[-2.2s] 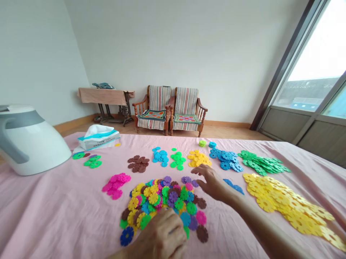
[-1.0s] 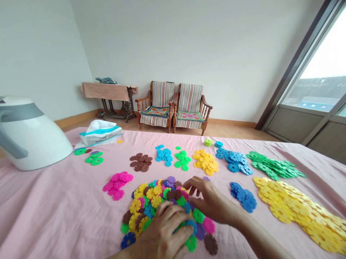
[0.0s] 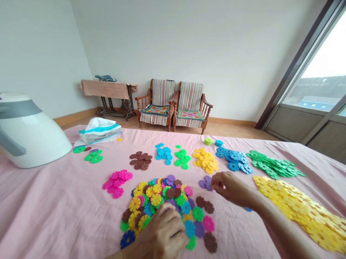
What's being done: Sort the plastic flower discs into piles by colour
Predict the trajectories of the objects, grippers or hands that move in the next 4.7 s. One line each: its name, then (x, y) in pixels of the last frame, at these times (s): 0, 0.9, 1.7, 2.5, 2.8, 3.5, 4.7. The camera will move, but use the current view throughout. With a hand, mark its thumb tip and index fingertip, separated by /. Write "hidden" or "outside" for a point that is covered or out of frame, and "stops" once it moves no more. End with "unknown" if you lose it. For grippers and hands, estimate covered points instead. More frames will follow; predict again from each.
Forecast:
purple flower disc: (171, 178) (171, 178) (170, 179) (203, 183) (203, 184) (203, 186) hidden
left hand: (182, 238)/(187, 251) (148, 187)/(153, 190) (149, 188)/(154, 192) stops
right hand: (216, 187)/(214, 194) (179, 192)/(173, 193) (174, 183)/(168, 177) (204, 179)/(205, 182) (200, 187)/(197, 189) (182, 213)/(178, 211) (188, 205)/(185, 204)

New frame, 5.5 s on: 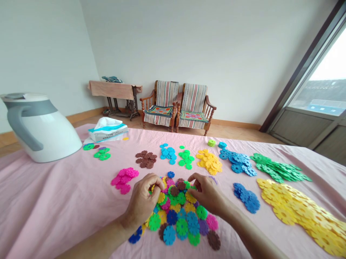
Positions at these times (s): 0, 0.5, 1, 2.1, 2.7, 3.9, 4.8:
green flower disc: (192, 189) (192, 186) (190, 165) (188, 166) (188, 166) (188, 166) hidden
right hand: (193, 191)/(189, 184) (190, 186)/(192, 187) (192, 162)/(191, 163) (194, 166)/(193, 164) (181, 197)/(175, 195) (191, 176)/(188, 177) (188, 175)/(187, 176)

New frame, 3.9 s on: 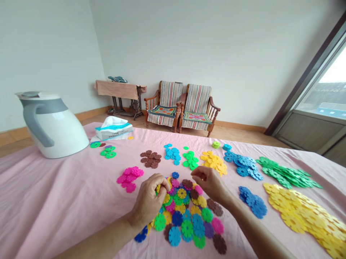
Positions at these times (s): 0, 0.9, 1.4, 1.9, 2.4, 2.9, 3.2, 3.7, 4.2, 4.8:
bunch of brown flower discs: (188, 184) (188, 184) (187, 182) (187, 183) (178, 187) (151, 165) (150, 158) (151, 159) (151, 159) hidden
left hand: (162, 187)/(168, 193) (162, 187)/(168, 193) (162, 188)/(168, 193) (162, 189)/(167, 193) (175, 191)/(175, 188) (155, 164)/(157, 166) (147, 154)/(147, 157) (181, 182)/(184, 183) (198, 202)/(200, 200) (152, 153)/(153, 151)
right hand: (196, 177)/(193, 178) (193, 176)/(192, 177) (190, 183)/(187, 179) (188, 184)/(183, 185) (181, 191)/(176, 178) (198, 174)/(196, 168) (199, 174)/(196, 169) (207, 169)/(204, 167) stops

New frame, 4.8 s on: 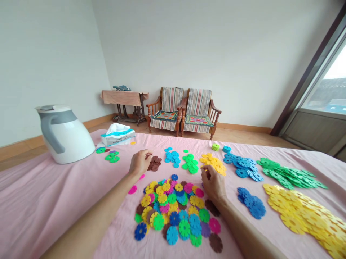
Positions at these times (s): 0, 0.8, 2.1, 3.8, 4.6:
left hand: (152, 156)/(153, 155) (175, 179)/(177, 176) (182, 191)/(184, 192) (174, 173)/(175, 177) (174, 173)/(175, 178)
right hand: (204, 170)/(201, 171) (202, 171)/(199, 172) (212, 177)/(211, 181) unknown

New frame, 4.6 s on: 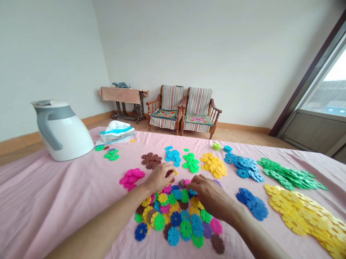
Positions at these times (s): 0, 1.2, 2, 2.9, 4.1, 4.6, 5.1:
bunch of light blue flower discs: (192, 191) (183, 178) (168, 150) (173, 153) (173, 153) hidden hidden
left hand: (175, 173)/(176, 177) (184, 181)/(186, 179) (170, 153)/(170, 153) (180, 235)/(185, 221) (191, 212)/(193, 214) (197, 224)/(201, 222) (196, 232)/(199, 221)
right hand: (202, 193)/(188, 192) (191, 180)/(189, 178) (194, 178)/(191, 181) (199, 176)/(196, 178) (197, 178)/(194, 180) stops

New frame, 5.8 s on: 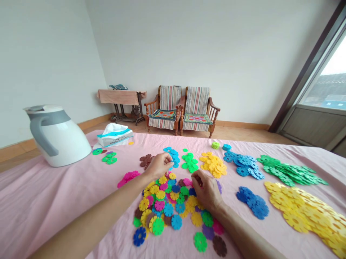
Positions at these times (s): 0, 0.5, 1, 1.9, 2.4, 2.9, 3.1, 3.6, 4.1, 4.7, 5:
light blue flower disc: (171, 165) (167, 152) hidden hidden hidden hidden hidden hidden hidden hidden hidden
light blue flower disc: (171, 165) (167, 152) hidden hidden hidden hidden hidden hidden hidden hidden hidden
light blue flower disc: (176, 222) (176, 222) (176, 222) (180, 206) (181, 202) (177, 201) (176, 200) (168, 151) hidden hidden hidden
left hand: (173, 164)/(172, 164) (169, 151)/(168, 149) (174, 161)/(177, 160) (175, 207)/(180, 211) (177, 208)/(188, 198) (177, 207)/(181, 199) (176, 204)/(178, 200) (168, 154)/(168, 154) (167, 164)/(167, 163) (171, 207)/(171, 211) (174, 175)/(174, 181)

